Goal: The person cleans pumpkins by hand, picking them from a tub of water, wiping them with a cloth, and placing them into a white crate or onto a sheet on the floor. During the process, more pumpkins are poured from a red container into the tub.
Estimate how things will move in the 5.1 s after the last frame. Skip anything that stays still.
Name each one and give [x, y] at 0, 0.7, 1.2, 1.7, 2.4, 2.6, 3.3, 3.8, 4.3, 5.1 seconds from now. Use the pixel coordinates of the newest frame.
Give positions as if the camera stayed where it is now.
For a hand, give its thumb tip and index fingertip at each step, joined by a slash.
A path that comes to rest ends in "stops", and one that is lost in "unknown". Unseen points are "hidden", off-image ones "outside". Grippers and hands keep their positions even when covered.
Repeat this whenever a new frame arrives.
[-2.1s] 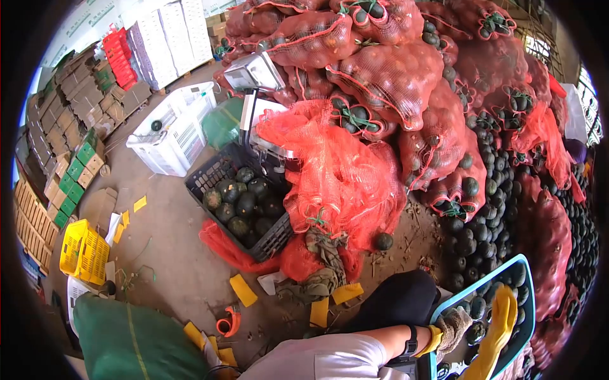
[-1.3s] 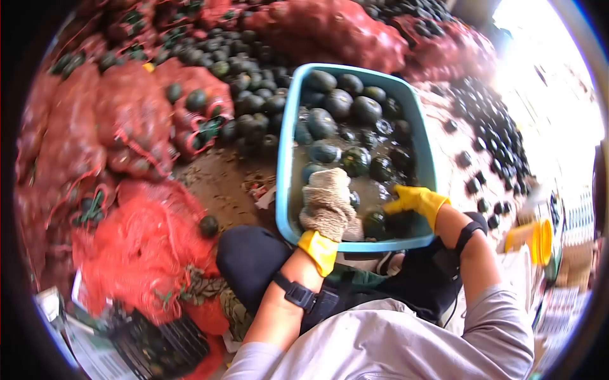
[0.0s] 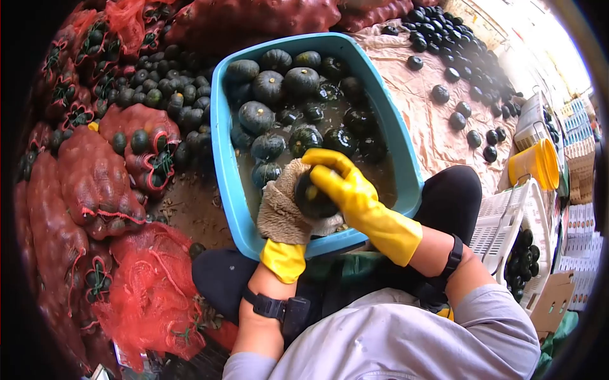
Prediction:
beige wiping cloth: [285, 207] [276, 202] [292, 200] [284, 205] [292, 204] [285, 200] [314, 207] [312, 212] [289, 202] [294, 209]
small dark green pumpkin: [315, 194] [308, 186] [316, 177] [536, 172] hidden hidden hidden hidden hidden hidden
small dark green pumpkin: hidden hidden hidden [358, 205] [340, 193] [335, 191] [322, 193] [320, 182] [309, 187] [320, 183]
left hand: [332, 195]/[318, 164] [322, 187]/[300, 157] [332, 185]/[313, 154] [300, 163]/[295, 163] [310, 168]/[298, 158] [308, 167]/[295, 155] [363, 185]/[346, 155] [346, 200]/[329, 170] [325, 181]/[305, 158] [326, 181]/[315, 166]
right hand: [317, 176]/[310, 162] [307, 202]/[302, 160] [320, 172]/[318, 156] [543, 168]/[530, 142] [340, 218]/[331, 199] [320, 201]/[318, 181] [316, 182]/[318, 162] [315, 177]/[325, 145] [308, 201]/[308, 160] [325, 187]/[336, 159]

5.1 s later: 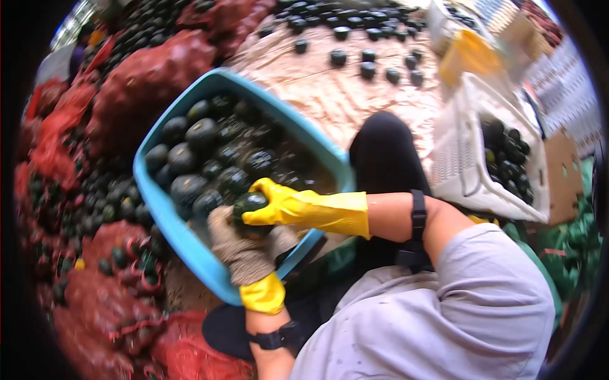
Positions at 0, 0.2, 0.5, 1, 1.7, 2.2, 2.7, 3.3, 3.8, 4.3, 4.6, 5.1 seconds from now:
beige wiping cloth: [241, 249] [249, 243] [244, 244] [244, 243] [248, 242] [235, 253] [243, 251] [239, 246] [256, 229] [255, 210] [246, 221] [221, 253]
small dark green pumpkin: [252, 214] [364, 91] hidden hidden hidden hidden hidden hidden hidden hidden hidden hidden
small dark green pumpkin: hidden [295, 184] [295, 184] [279, 192] [250, 204] [250, 231] [240, 215] [247, 219] [253, 196] [260, 173] [265, 157] hidden
left hand: [252, 212]/[237, 205] [227, 214]/[230, 206] [239, 212]/[229, 205] [241, 212]/[237, 204] [271, 205]/[245, 191] [263, 217]/[245, 201] [264, 214]/[229, 200] [242, 211]/[231, 204] [263, 214]/[259, 208] [266, 201]/[261, 196] [246, 182]/[255, 184] [253, 234]/[245, 227]
right hand: [248, 219]/[252, 187] [389, 89]/[371, 83] [373, 95]/[352, 79] [282, 207]/[277, 196] [247, 215]/[244, 189] [241, 227]/[229, 205] [245, 210]/[240, 195] [248, 233]/[241, 198] [274, 195]/[269, 188] [279, 202]/[277, 189] [256, 158]/[258, 148] [504, 81]/[490, 70]

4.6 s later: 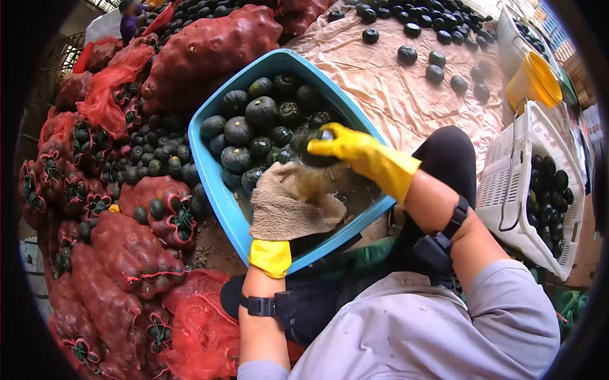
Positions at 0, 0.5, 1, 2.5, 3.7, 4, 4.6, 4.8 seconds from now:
beige wiping cloth: [288, 203] [258, 228] [281, 227] [291, 223] [274, 223] [271, 228] [278, 224] [277, 222]
small dark green pumpkin: hidden [345, 169] hidden [303, 186] [286, 193] [285, 204] [294, 192] [295, 197]
left hand: [297, 168]/[305, 170] [293, 217]/[286, 209] [301, 210]/[295, 200] [304, 189]/[303, 173] [295, 192]/[271, 182] [299, 201]/[279, 188] [307, 198]/[272, 180] [311, 201]/[280, 180]
right hand: [311, 147]/[314, 136] [564, 122]/[553, 106] [345, 171]/[345, 161] [286, 193]/[290, 173] [285, 205]/[283, 176] [282, 206]/[281, 187] [293, 182]/[296, 161] [291, 195]/[289, 181]

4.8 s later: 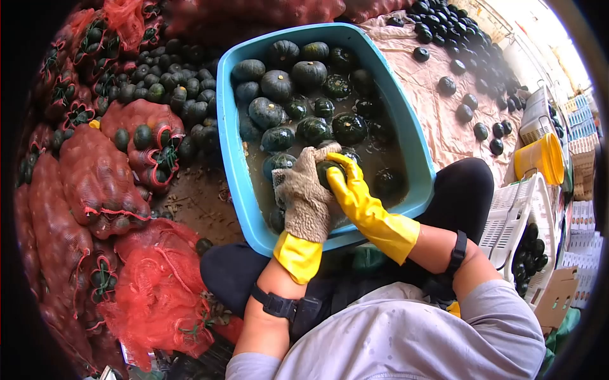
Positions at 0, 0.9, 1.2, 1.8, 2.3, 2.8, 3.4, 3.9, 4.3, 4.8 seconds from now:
beige wiping cloth: [305, 195] [301, 190] [301, 188] [306, 192] [325, 201] [300, 198] [304, 194] [302, 193] [297, 193] [308, 194]
small dark green pumpkin: [388, 181] [388, 181] [374, 178] [324, 169] [340, 152] [331, 178] [327, 169] [330, 171] [325, 175] [331, 162]
left hand: [352, 184]/[327, 149] [338, 194]/[328, 166] [322, 183]/[309, 157] [346, 167]/[326, 136] [336, 151]/[349, 141] [348, 180]/[334, 152] [340, 176]/[320, 144] [339, 175]/[320, 143] [343, 178]/[322, 146] [343, 176]/[322, 139]
right hand: [328, 171]/[329, 155] [406, 176]/[396, 152] [372, 193]/[365, 179] [316, 179]/[323, 140] [326, 162]/[345, 132] [336, 163]/[329, 142] [328, 182]/[329, 146] [328, 185]/[333, 148] [326, 193]/[325, 142] [322, 175]/[332, 141]

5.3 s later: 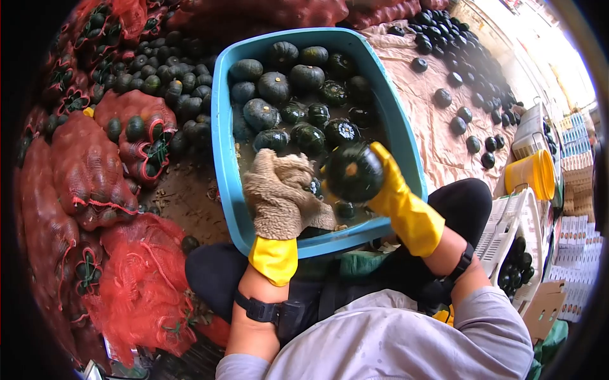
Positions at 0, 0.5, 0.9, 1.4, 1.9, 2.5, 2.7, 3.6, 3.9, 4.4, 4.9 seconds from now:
beige wiping cloth: [282, 195] [286, 192] [287, 191] [289, 191] [294, 194] [288, 200] [293, 195] [277, 192] [298, 198] [300, 195] [286, 192]
small dark green pumpkin: hidden hidden [355, 185] [321, 197] [325, 182] [318, 183] [318, 176] [316, 187] [326, 171] [341, 159] [350, 163]
left hand: [316, 172]/[295, 156] [302, 170]/[300, 157] [309, 166]/[304, 155] [341, 196]/[314, 142] [333, 192]/[322, 156] [340, 190]/[330, 164] [331, 187]/[316, 151] [324, 172]/[312, 153] [340, 184]/[318, 143] [337, 179]/[317, 153] [305, 168]/[299, 154]
right hand: [382, 139]/[344, 145] [362, 212]/[363, 189] [346, 190]/[338, 174] [312, 198]/[320, 161] [315, 188]/[320, 157] [324, 175]/[317, 160] [319, 194]/[320, 151] [314, 196]/[319, 146] [312, 188]/[332, 144] [367, 143]/[333, 139] [379, 132]/[356, 127]

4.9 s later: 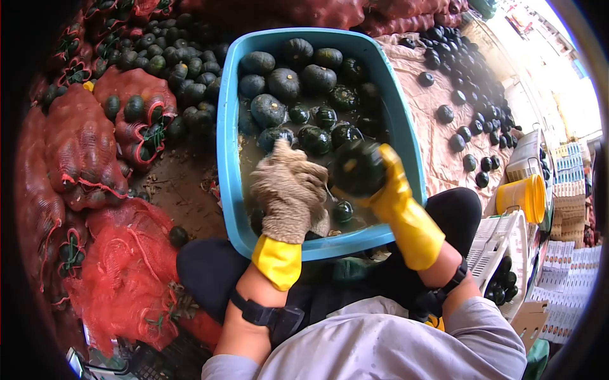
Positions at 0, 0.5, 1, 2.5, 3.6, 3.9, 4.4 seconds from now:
beige wiping cloth: [288, 192] [279, 194] [294, 190] [297, 198] [283, 197] [305, 200] [281, 194]
small dark green pumpkin: hidden hidden [325, 187] [325, 176] [323, 181] [335, 174] [370, 172]
left hand: [312, 170]/[306, 154] [271, 161]/[278, 147] [324, 158]/[322, 145] [334, 189]/[314, 156] [333, 173]/[318, 147] [340, 186]/[330, 152] [322, 191]/[290, 156]
right hand: [392, 143]/[368, 134] [327, 190]/[332, 164] [324, 186]/[332, 153] [327, 180]/[328, 164] [325, 178]/[338, 144] [322, 183]/[338, 153] [405, 147]/[370, 146]

